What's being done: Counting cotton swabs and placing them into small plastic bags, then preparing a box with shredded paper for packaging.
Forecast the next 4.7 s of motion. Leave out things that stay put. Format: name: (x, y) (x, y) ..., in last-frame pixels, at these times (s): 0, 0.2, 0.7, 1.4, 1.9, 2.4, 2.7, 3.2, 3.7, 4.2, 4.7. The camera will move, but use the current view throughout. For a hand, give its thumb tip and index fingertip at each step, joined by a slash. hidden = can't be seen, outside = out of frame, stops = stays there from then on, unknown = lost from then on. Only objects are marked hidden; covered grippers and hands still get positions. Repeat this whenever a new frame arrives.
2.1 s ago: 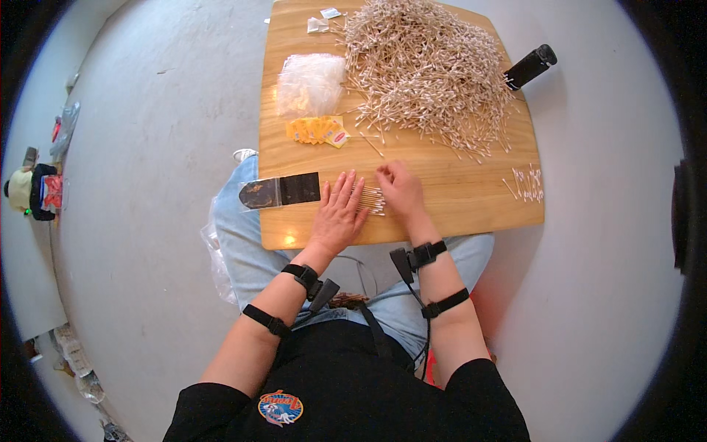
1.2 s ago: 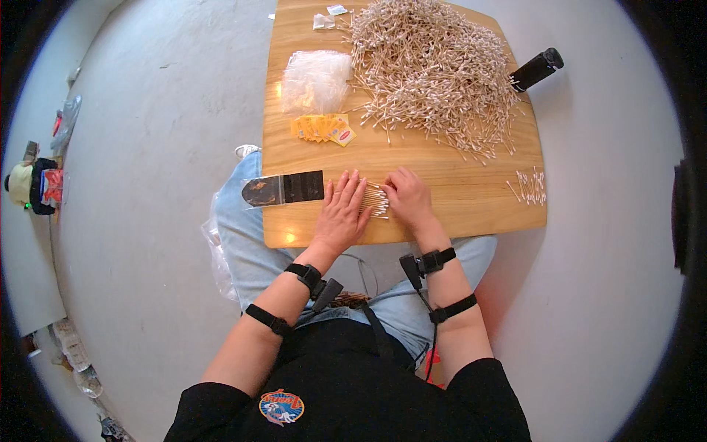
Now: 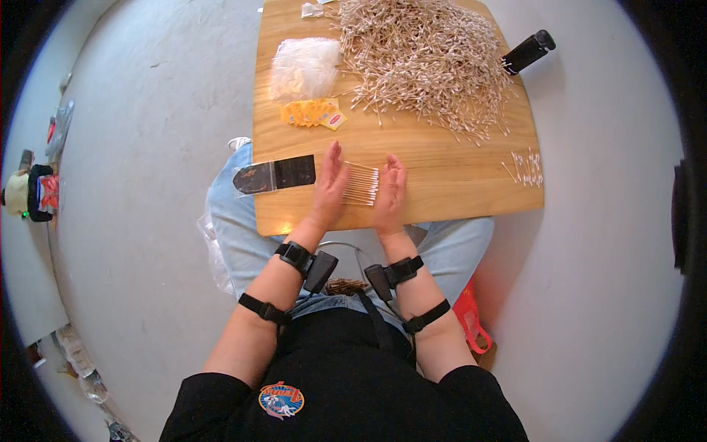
small bunch of a few cotton swabs: hidden hidden hidden hidden hidden hidden hidden hidden hidden (369, 163) (375, 137)
left hand: (337, 162)/(333, 143) (356, 204)/(352, 155) (351, 159)/(339, 135) (360, 178)/(359, 152) unknown
right hand: (392, 170)/(388, 156) (410, 170)/(400, 156) (390, 154)/(386, 140) (388, 183)/(385, 190) (384, 185)/(384, 192) (385, 183)/(382, 187) (384, 182)/(382, 185) (384, 180)/(382, 179) (382, 178)/(381, 176) (380, 174)/(381, 174) (385, 149)/(389, 145)

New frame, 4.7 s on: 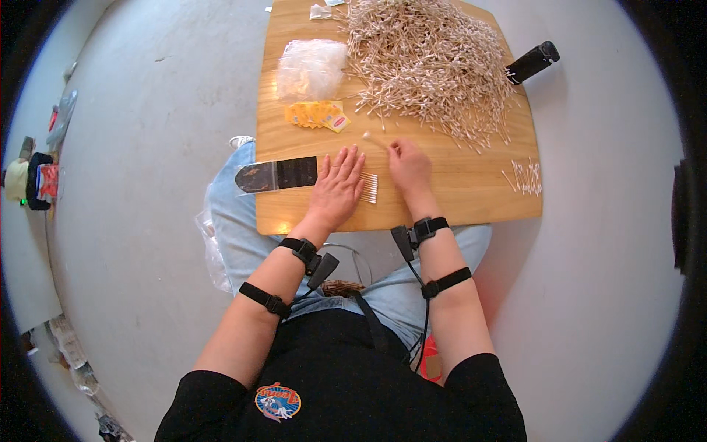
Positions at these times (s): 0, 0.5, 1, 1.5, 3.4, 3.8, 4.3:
row of cotton swabs: (364, 182) (363, 179) (332, 174) (296, 172) (279, 176) stops
right hand: (386, 153)/(389, 149) (365, 198)/(373, 168) (343, 189)/(345, 158) (310, 184)/(305, 154) (347, 125)/(358, 117) (355, 116)/(359, 119) (360, 113)/(364, 115)

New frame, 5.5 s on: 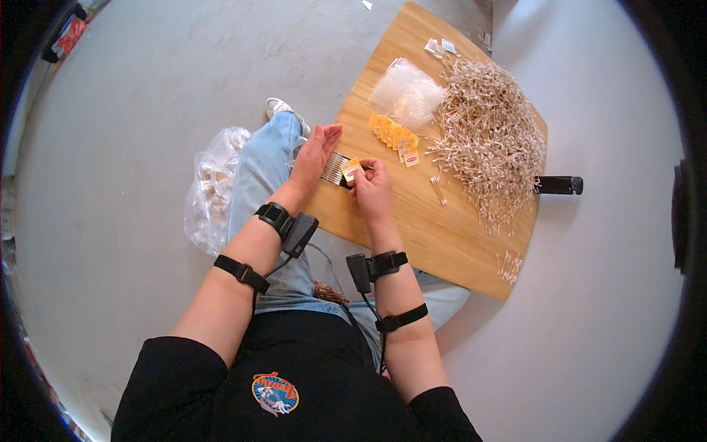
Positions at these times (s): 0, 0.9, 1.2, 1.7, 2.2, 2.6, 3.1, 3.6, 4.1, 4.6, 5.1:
yellow label card: (351, 169) (333, 168) (330, 165) (329, 164) (332, 166) (334, 165) (331, 164) stops
small bunch of a few cotton swabs: (439, 190) (439, 190) (439, 190) (439, 190) (439, 190) (439, 190) (440, 187) (412, 209) stops
left hand: (317, 125)/(339, 127) (303, 120)/(329, 122) (285, 120)/(316, 118) (287, 118)/(317, 117) (308, 124)/(334, 128) (318, 128)/(338, 129) (347, 176)/(349, 145) (392, 214)/(402, 191) (391, 213)/(400, 192) (395, 215)/(405, 194) (390, 200)/(393, 188)
right hand: (354, 167)/(360, 161) (338, 162)/(345, 161) (337, 161)/(348, 161) (336, 160)/(346, 160) (339, 180)/(353, 170) (337, 179)/(351, 168) (418, 200)/(440, 190) (407, 211)/(426, 198) (422, 192)/(426, 195) (420, 207)/(424, 203) (422, 209)/(422, 208)

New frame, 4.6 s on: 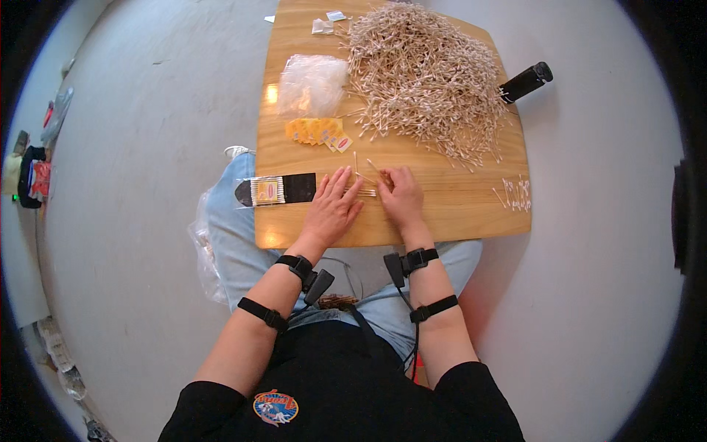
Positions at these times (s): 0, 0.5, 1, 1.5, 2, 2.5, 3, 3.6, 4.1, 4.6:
left hand: (359, 202)/(359, 178) (347, 191)/(345, 178) (343, 179)/(341, 178) (341, 177)/(343, 176) (345, 190)/(351, 188) (352, 188)/(354, 173) (352, 188)/(350, 184) (349, 183)/(346, 170) (360, 194)/(356, 190) (355, 188)/(349, 172)
right hand: (382, 181)/(385, 175) (385, 183)/(385, 182) (381, 183)/(381, 182) (378, 188)/(377, 186) (448, 167)/(454, 163) (385, 184)/(388, 180) (393, 168)/(396, 158) (365, 179)/(366, 172) (383, 150)/(388, 148) (379, 179)/(379, 173)

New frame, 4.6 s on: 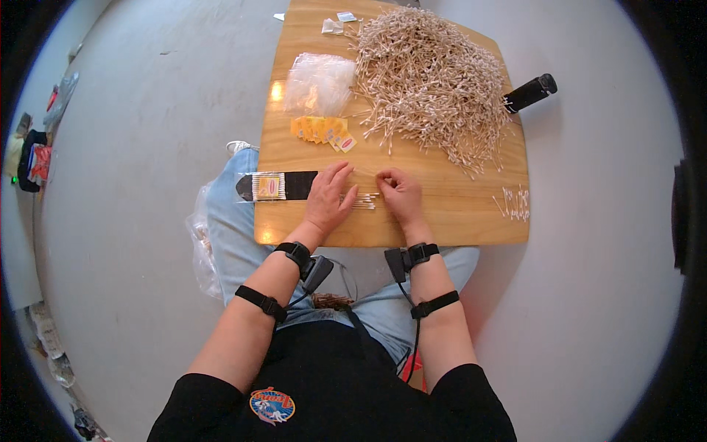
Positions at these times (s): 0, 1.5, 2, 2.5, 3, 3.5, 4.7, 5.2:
left hand: (356, 189)/(351, 173) (354, 187)/(350, 165) (356, 190)/(353, 184) (351, 184)/(348, 171) (352, 185)/(352, 168) (336, 172)/(345, 158) unknown
right hand: (380, 182)/(381, 176) (383, 175)/(385, 174) (379, 158)/(382, 155) (385, 159)/(393, 156) (374, 185)/(375, 179) (376, 181)/(373, 166) (394, 188)/(387, 181) (394, 189)/(387, 182)

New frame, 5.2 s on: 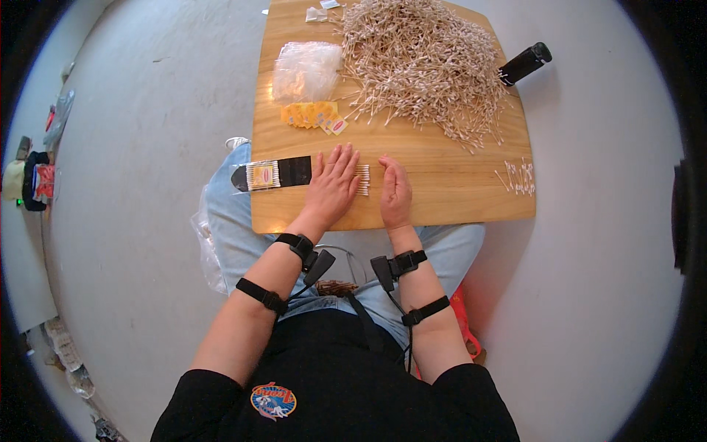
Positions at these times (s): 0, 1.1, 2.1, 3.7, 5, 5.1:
row of cotton swabs: (358, 179) (360, 178) (361, 179) hidden (295, 171) (293, 171)
left hand: (358, 178)/(355, 152) (358, 178)/(357, 153) (360, 178)/(357, 153) (370, 184)/(360, 155) (260, 161)/(251, 147) (260, 160)/(251, 147)
right hand: (390, 168)/(383, 162) (377, 182)/(374, 187) (376, 179)/(375, 178) (359, 191)/(367, 160) (296, 184)/(301, 154) (295, 184)/(301, 153)

